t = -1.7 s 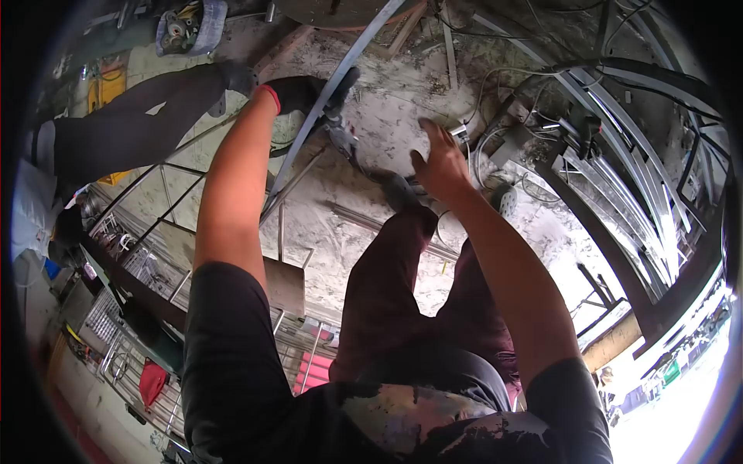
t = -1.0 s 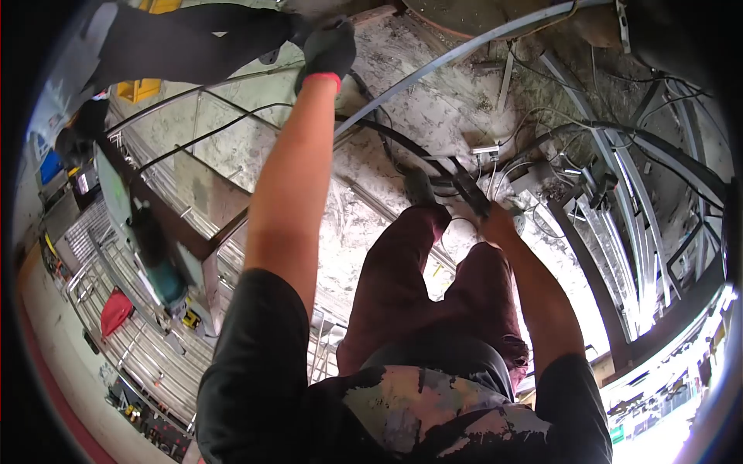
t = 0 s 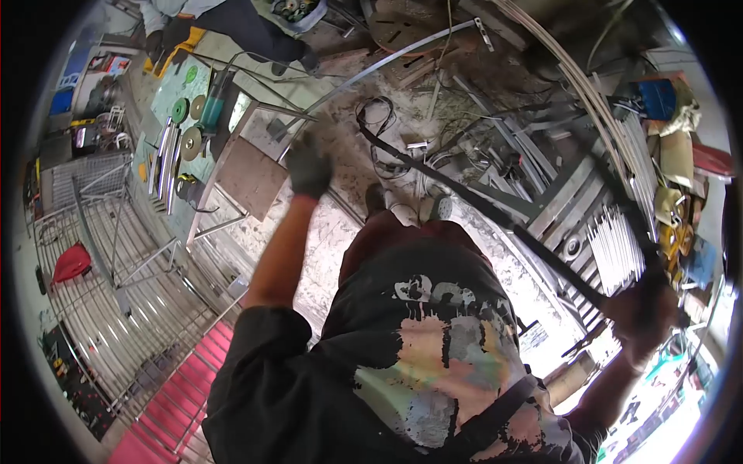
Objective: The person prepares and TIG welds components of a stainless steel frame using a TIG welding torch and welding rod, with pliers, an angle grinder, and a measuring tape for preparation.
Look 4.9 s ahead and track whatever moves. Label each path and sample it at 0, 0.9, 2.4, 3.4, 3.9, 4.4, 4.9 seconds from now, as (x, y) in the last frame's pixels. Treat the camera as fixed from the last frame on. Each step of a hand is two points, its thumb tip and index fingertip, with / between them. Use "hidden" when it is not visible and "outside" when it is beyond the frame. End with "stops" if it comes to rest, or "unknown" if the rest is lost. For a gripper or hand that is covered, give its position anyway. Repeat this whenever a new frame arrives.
TIG welding torch with black cable: (633, 232) hidden (612, 361) (649, 360) (663, 361) (662, 342) (685, 387)
left hand: (326, 150)/(306, 131) (223, 96)/(216, 92) (610, 390)/(614, 388) (649, 393)/(673, 373) (596, 304)/(608, 284) (537, 315)/(539, 291) (535, 303)/(533, 288)
right hand: (643, 303)/(625, 279) outside (596, 412)/(598, 398) (644, 363)/(647, 361) (656, 367)/(659, 367) (656, 357)/(662, 355) (679, 387)/(678, 385)

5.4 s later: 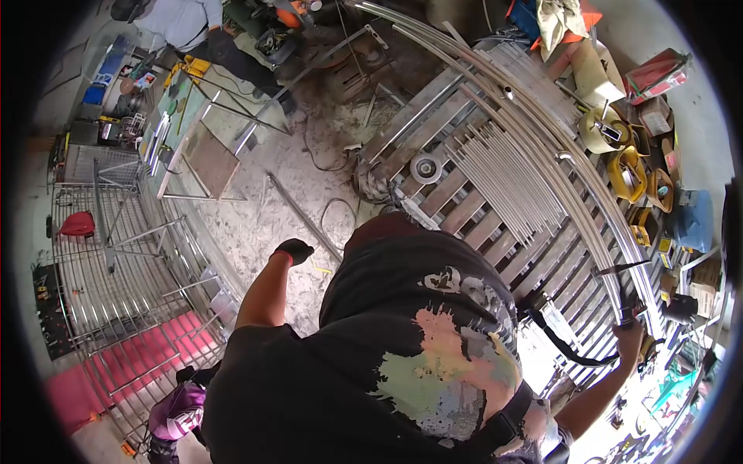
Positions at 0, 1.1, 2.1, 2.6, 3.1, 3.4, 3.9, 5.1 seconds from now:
TIG welding torch with black cable: (625, 304) (582, 301) (572, 284) stops
metal welding ground clamp: (376, 37) (376, 37) (371, 51) (369, 68) (415, 112) (417, 112) (402, 123) hidden
left hand: (313, 251)/(305, 254) (306, 241)/(303, 241) (373, 46)/(365, 46) (385, 55)/(382, 54) (413, 97)/(410, 98) (409, 100)/(419, 96) (401, 128)/(405, 127) (447, 122)/(446, 132)
right hand: (616, 327)/(623, 324) (579, 318)/(588, 313) (454, 112)/(452, 93) (470, 109)/(465, 96) (463, 119)/(456, 105) (457, 123)/(453, 111) (445, 118)/(443, 106) (475, 147)/(476, 139)

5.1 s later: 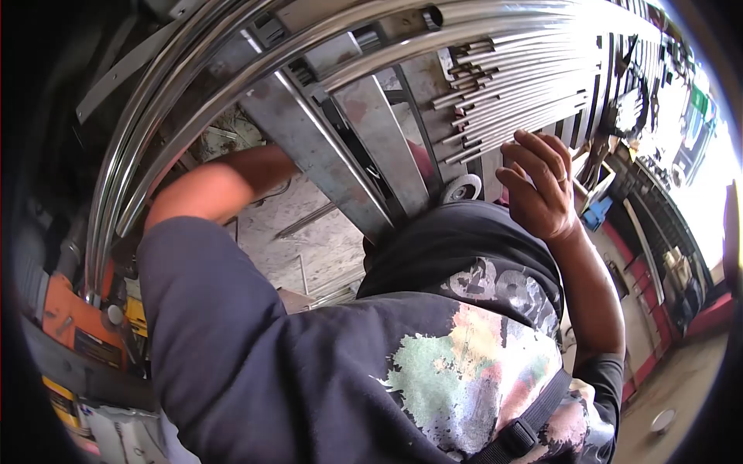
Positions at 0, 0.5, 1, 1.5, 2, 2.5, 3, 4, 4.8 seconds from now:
left hand: (381, 131)/(403, 142) (373, 148)/(385, 152) (348, 140)/(353, 139) (338, 137)/(337, 136) (326, 156)/(318, 157) (71, 216)/(50, 213) unknown
right hand: (515, 174)/(508, 170) (512, 186)/(507, 185) (516, 190)/(507, 192) (520, 189)/(515, 193) (532, 206)/(527, 203) (542, 205)/(542, 196) (577, 194)/(580, 182) (586, 107)/(614, 61) (607, 114)/(621, 94)

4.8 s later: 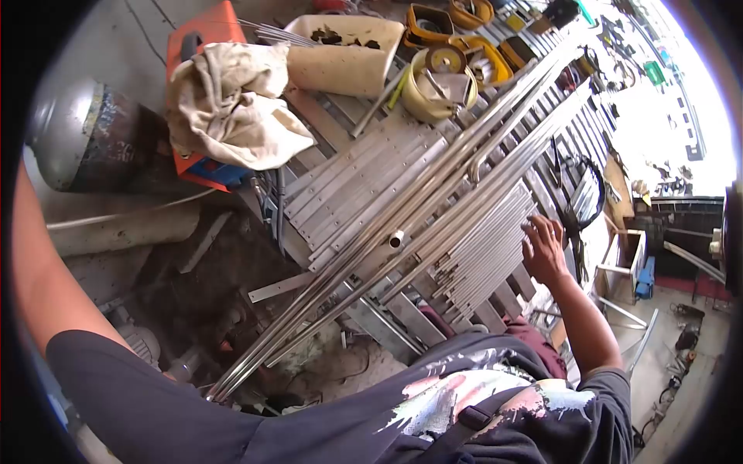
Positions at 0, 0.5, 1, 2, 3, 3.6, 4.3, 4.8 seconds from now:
right hand: (526, 244)/(525, 228) (523, 256)/(520, 241) (500, 316)/(490, 317) (511, 367)/(506, 377) (386, 356)/(377, 346) (388, 356)/(380, 344) (389, 354)/(377, 344) (387, 348)/(380, 341)

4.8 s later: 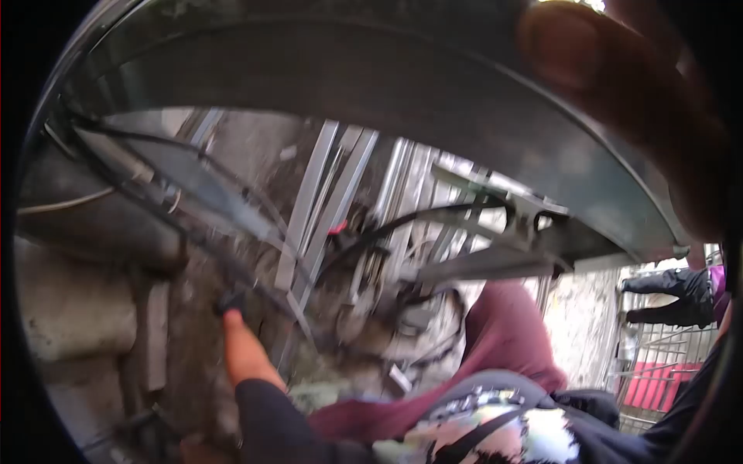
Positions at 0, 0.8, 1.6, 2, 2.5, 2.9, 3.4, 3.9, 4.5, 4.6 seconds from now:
white power strip: (401, 377) (401, 377) (401, 377) (401, 377) (395, 368) (396, 367) (402, 360) (374, 352) stops
power plug with dark cord: hidden (218, 313) (377, 397) (398, 355) (392, 368) (390, 376) (391, 359) (375, 346) stops
left hand: (241, 288)/(239, 288) (227, 313)/(224, 317) (388, 408)/(383, 398) (361, 388)/(360, 382) (407, 360)/(396, 373) (406, 357)/(400, 370) (392, 347)/(396, 346) (367, 346)/(361, 335) (351, 343)/(352, 335) (346, 346)/(349, 337)
right hand: (531, 141)/outside (543, 55)/outside (483, 394)/(447, 428) (408, 354)/(391, 353) (404, 364)/(384, 365) (404, 373)/(381, 374) (403, 355)/(386, 354) (385, 338)/(379, 336) stops

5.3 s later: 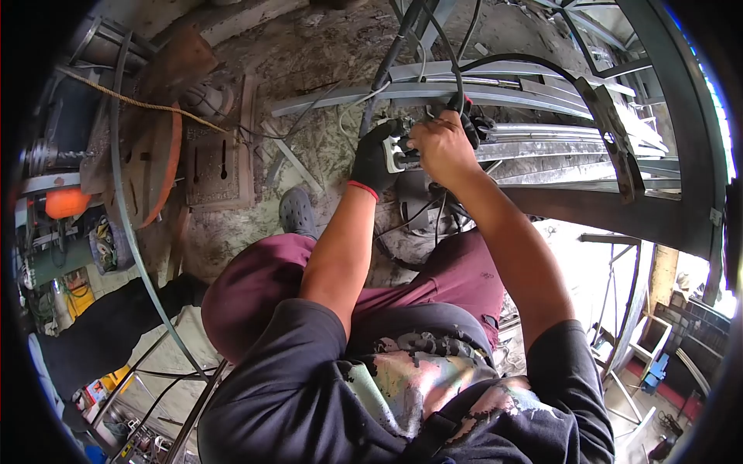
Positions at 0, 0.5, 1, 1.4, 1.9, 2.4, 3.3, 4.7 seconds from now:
left hand: (387, 124)/(398, 125) (386, 125)/(398, 125) (398, 135)/(403, 129) (394, 127)/(402, 125) (397, 123)/(409, 121) (400, 122)/(409, 120) (392, 128)/(400, 124) (312, 142)/(308, 143)
right hand: (415, 143)/(418, 142) (404, 141)/(414, 139) (412, 144)/(413, 138) (421, 158)/(425, 144) (420, 148)/(427, 156) (424, 129)/(425, 144) (414, 140)/(419, 152) unknown

